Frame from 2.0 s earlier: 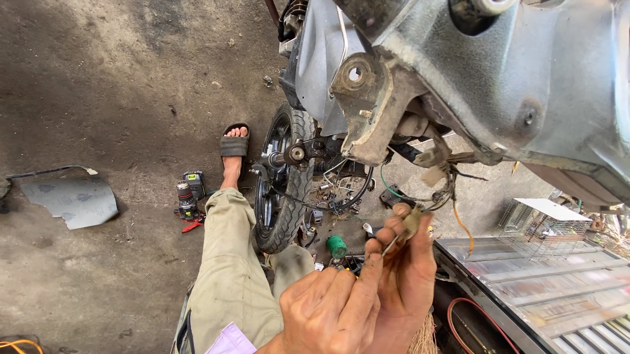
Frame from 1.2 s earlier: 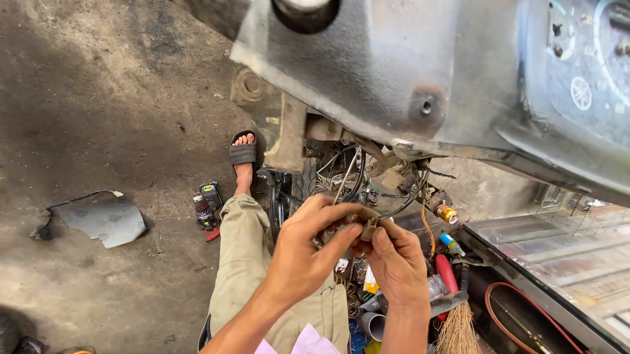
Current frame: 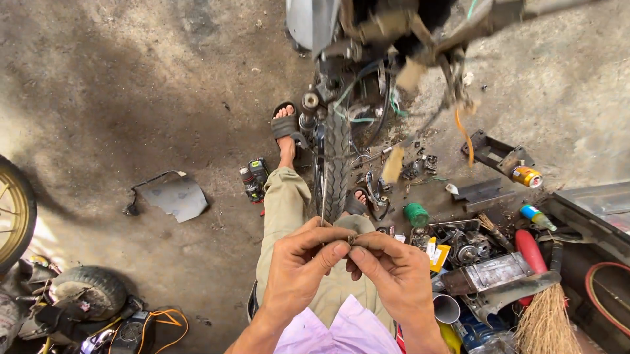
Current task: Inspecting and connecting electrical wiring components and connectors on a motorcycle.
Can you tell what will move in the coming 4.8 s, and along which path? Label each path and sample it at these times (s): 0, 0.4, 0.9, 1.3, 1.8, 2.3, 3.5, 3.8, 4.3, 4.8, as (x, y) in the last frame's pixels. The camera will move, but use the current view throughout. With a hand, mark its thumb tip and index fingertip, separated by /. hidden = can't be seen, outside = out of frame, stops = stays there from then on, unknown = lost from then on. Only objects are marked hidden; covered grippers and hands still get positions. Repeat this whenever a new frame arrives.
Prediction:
thin metal pick: (324, 208) (416, 308) (435, 328) (459, 321) (338, 253) (316, 219) (320, 219) hidden hidden hidden
small black switch with lead: hidden hidden (330, 207) (330, 207) (330, 207) (330, 207) (352, 210) (348, 204) (341, 195) (341, 195)
left hand: (345, 245)/(352, 237) (431, 350)/(428, 343) outside (464, 351)/(461, 353) (344, 268)/(341, 267) (318, 231)/(315, 231) (331, 235)/(326, 230) (319, 205)/(314, 201) (315, 198)/(309, 193) (318, 217)/(311, 211)
right hand: (354, 253)/(348, 251) (440, 350)/(437, 345) outside outside (381, 256)/(378, 257) (337, 212)/(330, 213) (358, 211)/(357, 211) (332, 195)/(334, 202) (330, 172)/(332, 174) (325, 183)/(330, 184)

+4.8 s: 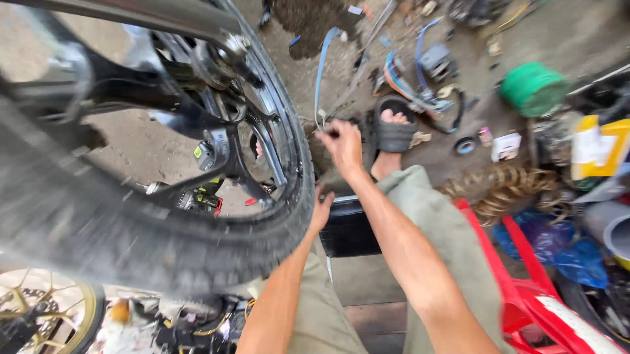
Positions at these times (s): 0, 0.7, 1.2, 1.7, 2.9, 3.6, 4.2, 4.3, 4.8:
left hand: (334, 188)/(323, 180) outside unknown
right hand: (314, 134)/(323, 132) outside unknown

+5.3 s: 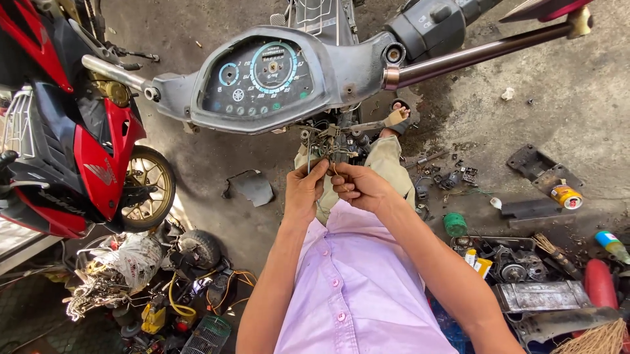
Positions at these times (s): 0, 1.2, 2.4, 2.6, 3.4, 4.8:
blue and white wire pair: (309, 160) (318, 161) (307, 183) (324, 166) (293, 163) (274, 171)
wiring harness with beige connectors: (326, 152) (332, 151) (343, 154) (339, 156) (320, 157) (321, 152)
left hand: (325, 162)/(329, 165) (337, 156)/(335, 161) (314, 177)/(315, 183) (335, 167)/(323, 154) (311, 163)/(315, 176) (296, 171)/(296, 163)
right hand: (333, 169)/(338, 172) (335, 170)/(335, 165) (345, 174)/(345, 173) (344, 174)/(346, 174) (410, 171)/(421, 148) (331, 170)/(347, 151)

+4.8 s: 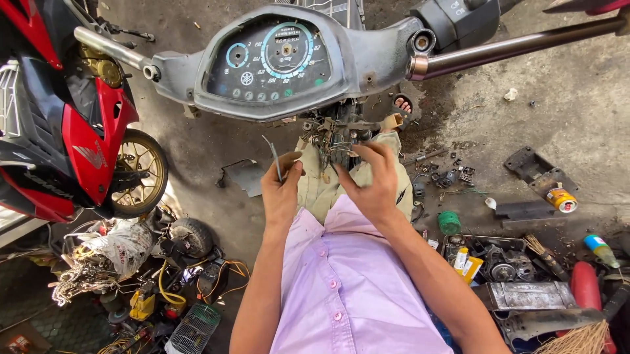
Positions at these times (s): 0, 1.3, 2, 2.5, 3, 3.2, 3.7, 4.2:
blue and white wire pair: (276, 161) (288, 131) (301, 129) (308, 130) (344, 139) (351, 134) (352, 133) (311, 128)
wiring harness with beige connectors: (327, 143) (325, 137) (328, 134) (339, 140) (342, 132) (345, 128) (345, 128) (335, 129)
left hand: (299, 162)/(299, 154) (294, 120)/(300, 142) (311, 116)/(320, 134) (322, 120)/(322, 143) (344, 130)/(345, 125) (349, 127)/(351, 120) (346, 126)/(344, 125) (329, 126)/(327, 121)
right hand: (336, 163)/(354, 143) (357, 180)/(368, 155) (337, 166)/(385, 114) (357, 146)/(353, 143) (359, 136)/(355, 133) (356, 135)/(352, 126) (348, 134)/(347, 131) (343, 128)/(339, 131)

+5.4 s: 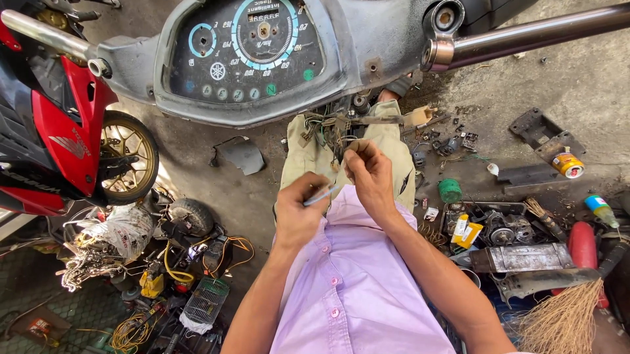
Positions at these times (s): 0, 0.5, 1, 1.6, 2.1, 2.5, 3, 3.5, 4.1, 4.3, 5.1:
blue and white wire pair: (321, 196) (301, 163) (310, 162) (278, 192) (290, 188) (288, 190) (310, 153) (311, 134) (312, 137) (302, 134) (298, 132)
wiring harness with beige connectors: (331, 138) (323, 145) (311, 136) (316, 136) (316, 136) (316, 135) (322, 135) (324, 134) (322, 134) (325, 137) (316, 134)
left hand: (327, 192)/(332, 183) (317, 161)/(318, 170) (326, 153)/(306, 142) (278, 150)/(295, 160) (291, 145)/(302, 151) (292, 149)/(301, 154) (321, 139)/(332, 147) (322, 142)/(329, 152) (319, 144)/(330, 152) (317, 144)/(327, 138) (301, 124)/(303, 124)
right hand: (348, 153)/(346, 156) (344, 146)/(340, 159) (327, 138)/(323, 147) (345, 155)/(361, 133) (329, 159)/(324, 160) (321, 181)/(320, 162) (319, 142)/(322, 153) (349, 184)/(360, 179) (333, 201)/(344, 196) (342, 164)/(345, 153) (332, 127)/(332, 145)

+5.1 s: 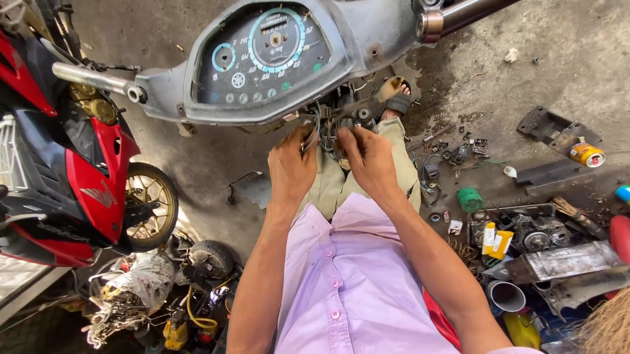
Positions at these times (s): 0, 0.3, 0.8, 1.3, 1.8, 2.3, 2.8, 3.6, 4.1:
blue and white wire pair: (310, 141) (310, 154) (308, 194) (229, 205) (224, 208) (265, 199) (285, 179) (344, 241) (320, 254)
left hand: (313, 131)/(314, 133) (315, 146)/(325, 158) (324, 192)/(325, 211) (194, 187)/(232, 182) (186, 183)/(226, 178) (198, 187)/(220, 172) (324, 214)/(316, 179) (342, 244)/(347, 246) (322, 283)/(319, 284)
right hand: (341, 131)/(343, 149) (339, 154)/(337, 162) (343, 213)/(342, 228) (338, 152)/(338, 168) (308, 247)/(291, 192) (335, 188)/(324, 176) (313, 200)/(313, 197) (350, 245)/(348, 238) (323, 288)/(327, 279)

